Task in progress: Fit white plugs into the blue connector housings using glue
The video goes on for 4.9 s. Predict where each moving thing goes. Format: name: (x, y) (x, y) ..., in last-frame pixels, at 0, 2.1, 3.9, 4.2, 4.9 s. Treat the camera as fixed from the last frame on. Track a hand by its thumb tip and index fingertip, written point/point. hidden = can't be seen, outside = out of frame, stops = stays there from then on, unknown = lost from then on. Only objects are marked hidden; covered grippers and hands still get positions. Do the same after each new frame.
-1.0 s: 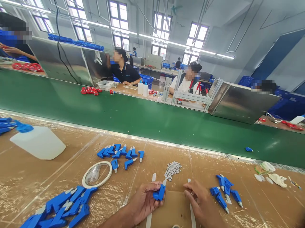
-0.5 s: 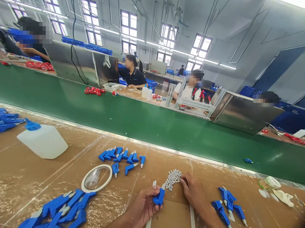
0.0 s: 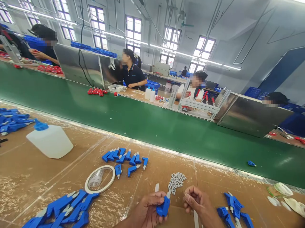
blue connector housing: (164, 206) (171, 217) hidden hidden hidden
blue connector housing: (252, 164) (252, 164) (252, 164) (252, 164) (214, 153)
left hand: (164, 199)/(163, 203) (170, 213)/(169, 215) unknown
right hand: (184, 192)/(184, 200) (175, 210)/(174, 219) unknown

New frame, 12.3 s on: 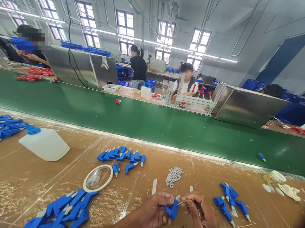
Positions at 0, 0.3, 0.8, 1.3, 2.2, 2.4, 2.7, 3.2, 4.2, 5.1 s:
blue connector housing: (173, 208) (172, 210) (170, 210) (164, 192) (162, 181) (165, 188) (167, 193) (169, 196) (170, 195) (172, 198)
left hand: (174, 200)/(173, 209) (173, 202)/(173, 209) (172, 202)/(173, 208) (166, 185)/(167, 188) (163, 175)/(163, 178) (167, 181)/(166, 185) (170, 186)/(169, 192) (171, 188)/(169, 194) (171, 188)/(172, 194) (172, 193)/(174, 196)

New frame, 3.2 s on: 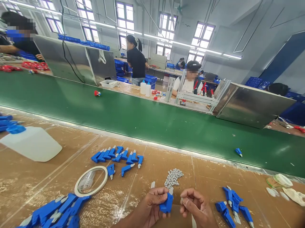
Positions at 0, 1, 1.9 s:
left hand: (170, 194)/(167, 200) (169, 195)/(170, 200) (171, 201)/(173, 202)
right hand: (184, 197)/(180, 198) (180, 197)/(176, 204) (177, 199)/(174, 206)

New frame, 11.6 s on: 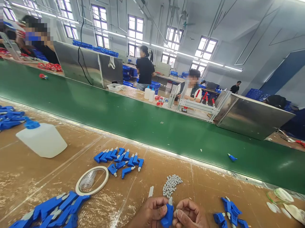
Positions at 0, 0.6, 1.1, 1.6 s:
left hand: (168, 208)/(171, 214) (168, 210)/(170, 214) (170, 214)/(174, 219) (170, 215)/(173, 220)

